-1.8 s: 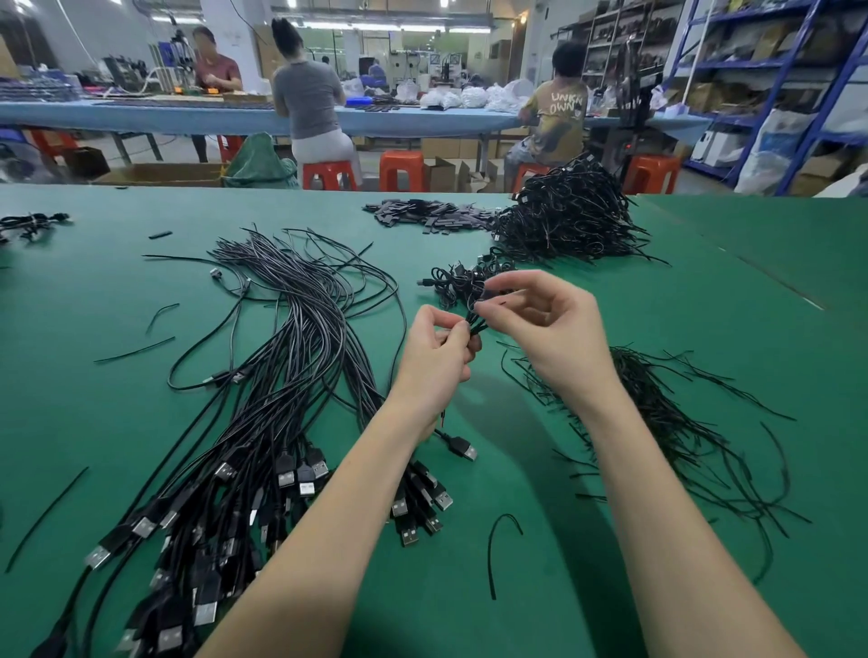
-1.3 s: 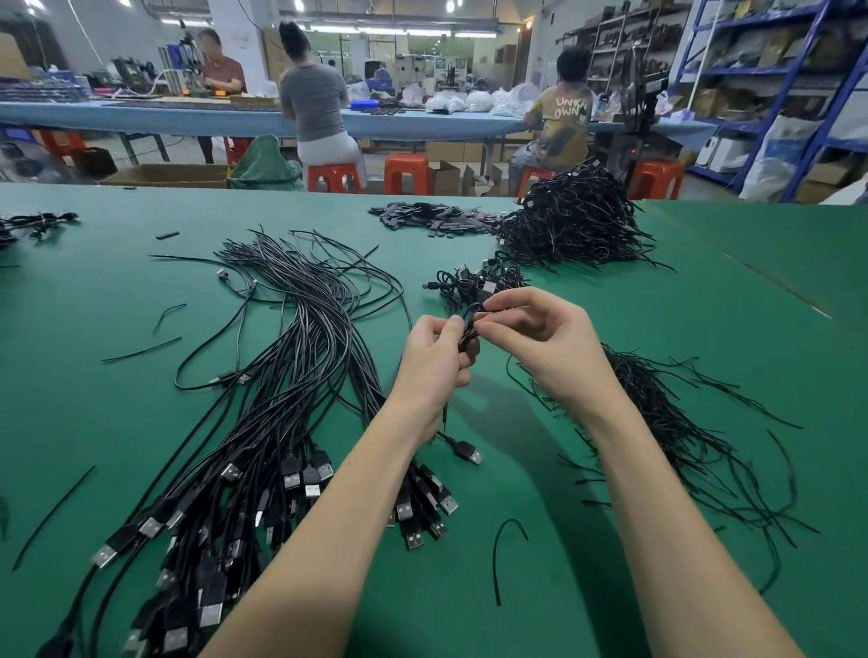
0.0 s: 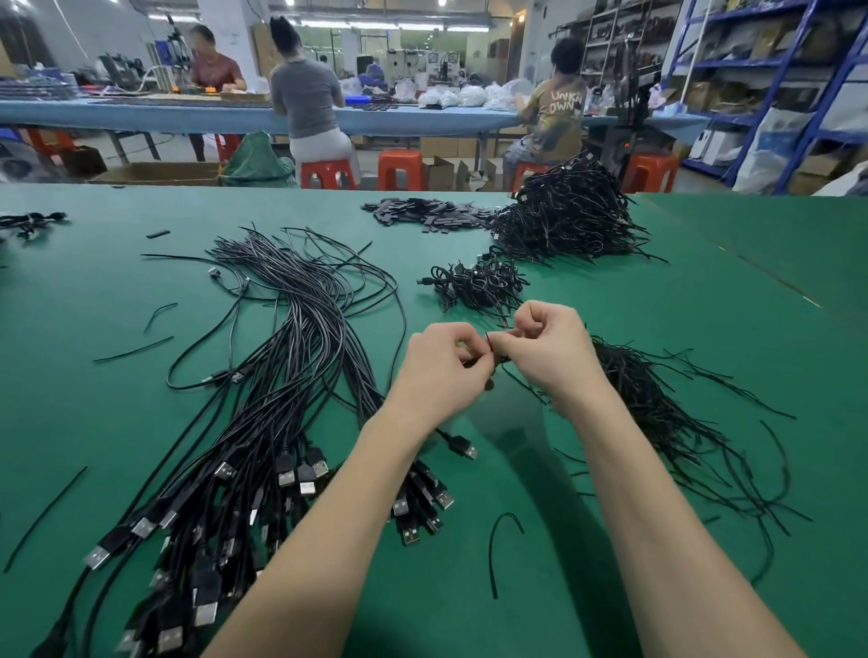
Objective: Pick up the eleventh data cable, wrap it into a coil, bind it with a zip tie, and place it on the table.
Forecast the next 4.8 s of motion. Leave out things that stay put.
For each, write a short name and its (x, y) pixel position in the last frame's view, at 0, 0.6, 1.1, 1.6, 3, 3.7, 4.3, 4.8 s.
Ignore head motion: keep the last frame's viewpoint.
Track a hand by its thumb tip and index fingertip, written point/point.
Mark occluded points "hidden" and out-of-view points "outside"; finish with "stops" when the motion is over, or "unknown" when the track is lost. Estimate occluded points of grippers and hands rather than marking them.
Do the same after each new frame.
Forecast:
black USB data cable: (488, 357) (473, 335) (472, 335) (466, 321) (454, 324) (453, 326) (449, 327) (445, 333)
black zip tie: (490, 342) (485, 332) (483, 326) (477, 310) (462, 314) (465, 319) (462, 322) (461, 330)
left hand: (484, 357)/(490, 365) (480, 335)/(479, 335) (489, 334)/(484, 325) (473, 308)/(480, 321) (459, 310)/(449, 308) (457, 316)/(451, 316) (454, 319)/(444, 320) (450, 324)/(442, 324)
right hand: (493, 339)/(533, 339) (489, 338)/(502, 338) (488, 323)/(492, 331) (483, 312)/(485, 314) (469, 317)/(470, 312) (471, 327)/(472, 324) (470, 319)/(471, 330) (469, 348)/(467, 329)

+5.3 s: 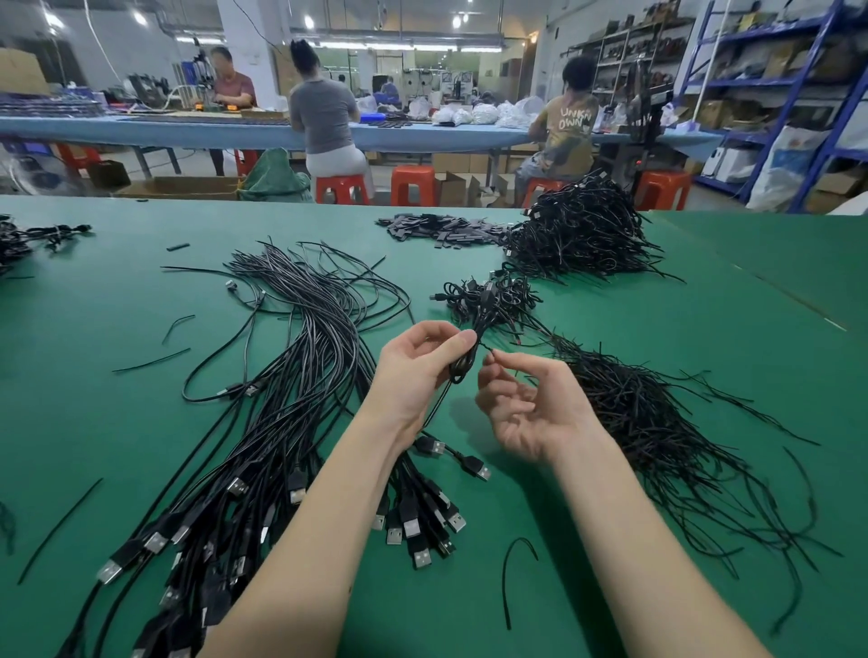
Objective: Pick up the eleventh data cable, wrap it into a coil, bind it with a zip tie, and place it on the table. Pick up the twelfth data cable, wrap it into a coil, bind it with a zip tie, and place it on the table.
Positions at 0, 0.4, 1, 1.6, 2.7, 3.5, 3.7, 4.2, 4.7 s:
black USB data cable: (469, 349) (437, 341) (476, 302) (474, 305) hidden hidden hidden hidden hidden
black USB data cable: (456, 456) (456, 456) (456, 456) (455, 454) (488, 363) (507, 405) (548, 429) (589, 427) (578, 378)
black zip tie: (486, 347) (441, 333) hidden hidden hidden hidden hidden hidden hidden
left hand: (472, 339)/(460, 337) (436, 332)/(428, 337) (461, 308)/(472, 296) (448, 352)/(466, 365) (479, 292)/(474, 317) (381, 263)/(384, 283) (394, 277)/(394, 295) (390, 278)/(390, 294) (490, 323)/(523, 359)
right hand: (485, 362)/(489, 363) (470, 372)/(455, 388) (465, 377)/(454, 390) (445, 414)/(444, 424) (449, 397)/(457, 413) (491, 391)/(464, 392) (514, 402)/(471, 404) (559, 394)/(504, 412) (542, 311)/(529, 307)

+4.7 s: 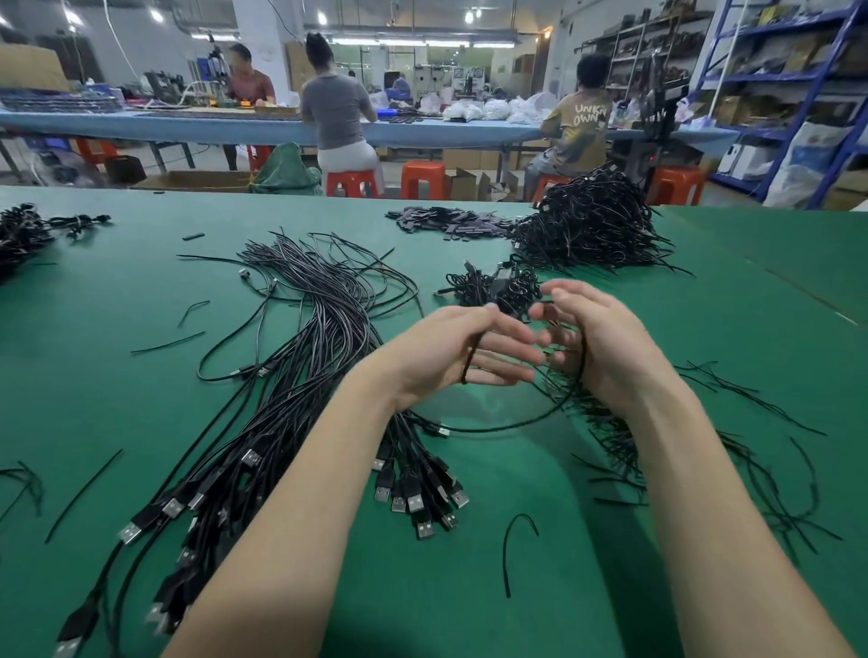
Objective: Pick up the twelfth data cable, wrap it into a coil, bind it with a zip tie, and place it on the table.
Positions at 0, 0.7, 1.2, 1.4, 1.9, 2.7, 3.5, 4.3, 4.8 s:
black USB data cable: (580, 360) (471, 361) (507, 319) (466, 333) (474, 358) (490, 352) (485, 338) (487, 323) (494, 327)
left hand: (495, 305)/(527, 341) (447, 267)/(493, 277) (474, 299)/(505, 314) (442, 274)/(489, 278) (490, 324)/(516, 358) (490, 330)/(514, 365) (465, 297)/(470, 314) (475, 311)/(483, 329) (483, 341)/(489, 338)
right hand: (547, 295)/(535, 292) (497, 373)/(498, 361) (511, 321)/(508, 313) (488, 393)/(492, 381) (532, 328)/(533, 322) (552, 285)/(549, 268) (501, 325)/(499, 325) (496, 324)/(493, 316) (490, 311)/(487, 338)

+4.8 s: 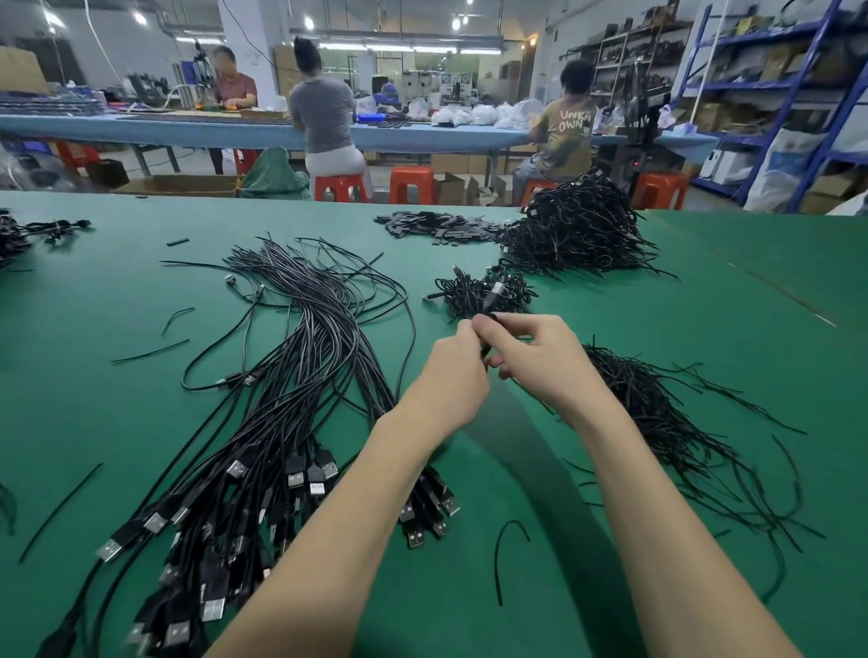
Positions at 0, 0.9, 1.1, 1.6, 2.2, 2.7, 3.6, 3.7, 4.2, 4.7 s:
black zip tie: hidden hidden (521, 358) (482, 313) (472, 348) (493, 347) (485, 343) (487, 345) (493, 339) (485, 328)
left hand: (474, 346)/(479, 344) (456, 333)/(459, 332) (455, 332)/(458, 333) (456, 328)/(458, 332) (463, 323)/(457, 342) (473, 327)/(464, 340) (486, 349)/(477, 341) (485, 348)/(480, 344) (490, 349)/(493, 343) (481, 331)/(473, 325)
right hand: (480, 317)/(477, 343) (522, 382)/(526, 388) (513, 376)/(523, 368) (489, 315)/(489, 313) (479, 346)/(465, 344) (501, 360)/(513, 347) (492, 348)/(514, 339) (494, 350)/(501, 342) (491, 337)/(498, 347) (489, 322)/(490, 329)

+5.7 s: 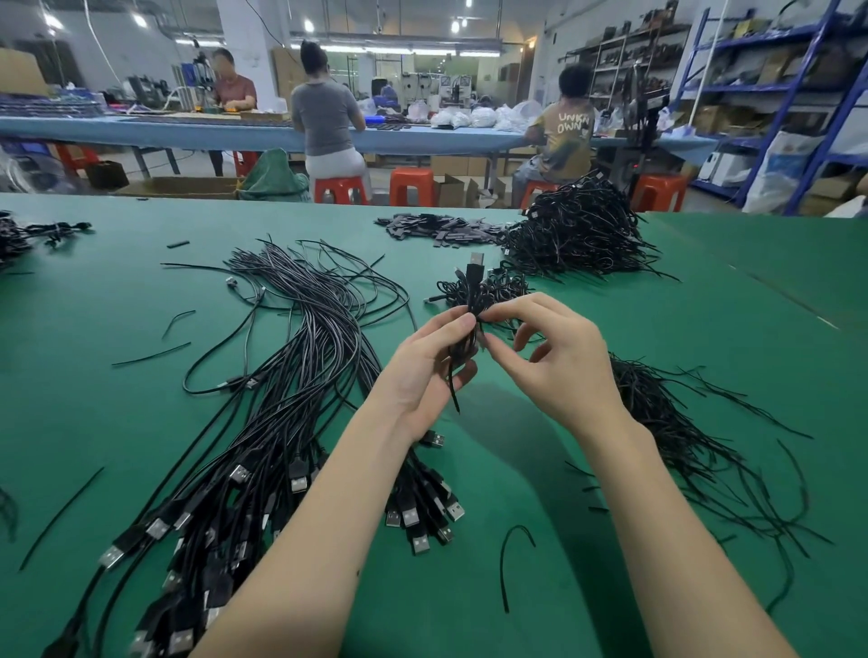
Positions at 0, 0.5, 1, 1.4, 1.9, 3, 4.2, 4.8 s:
black USB data cable: (468, 332) (467, 330) (474, 336) (466, 332) (473, 337) (467, 333) (468, 292) (497, 281)
left hand: (478, 325)/(475, 315) (476, 325)/(471, 315) (484, 330)/(481, 320) (476, 328)/(475, 320) (482, 332)/(479, 323) (475, 324)/(476, 318) (477, 292)/(461, 291) (518, 278)/(499, 269)
right hand: (487, 333)/(484, 318) (482, 329)/(492, 309) (486, 332)/(484, 341) (482, 356)/(485, 315) (491, 333)/(496, 342) (484, 337)/(482, 338) (495, 347)/(484, 351) (491, 349)/(474, 365)

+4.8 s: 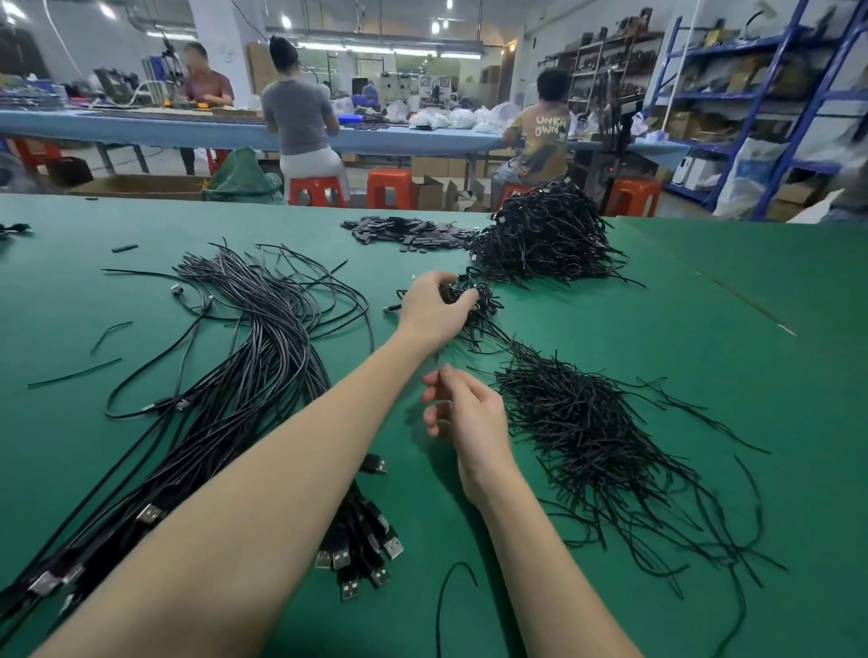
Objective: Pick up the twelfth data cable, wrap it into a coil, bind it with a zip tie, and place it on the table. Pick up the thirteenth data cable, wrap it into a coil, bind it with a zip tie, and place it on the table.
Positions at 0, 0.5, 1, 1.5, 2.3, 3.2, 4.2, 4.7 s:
black USB data cable: (453, 292) (421, 311) hidden hidden hidden hidden hidden hidden
black USB data cable: (370, 464) (370, 464) (404, 410) (450, 387) (473, 398) (500, 417) (480, 380) (426, 414)
left hand: (474, 289)/(456, 279) (397, 347)/(414, 376) (412, 349)/(424, 394) (441, 302)/(447, 333) (361, 300)/(378, 307) (383, 307)/(400, 331) (413, 319)/(460, 333) (392, 306)/(444, 316)
right hand: (442, 366)/(422, 385) (396, 403)/(395, 420) (431, 416)/(431, 406) (436, 432)/(402, 407) (456, 371)/(430, 405) (494, 398)/(446, 372) (457, 369)/(448, 351) (431, 431)/(452, 462)

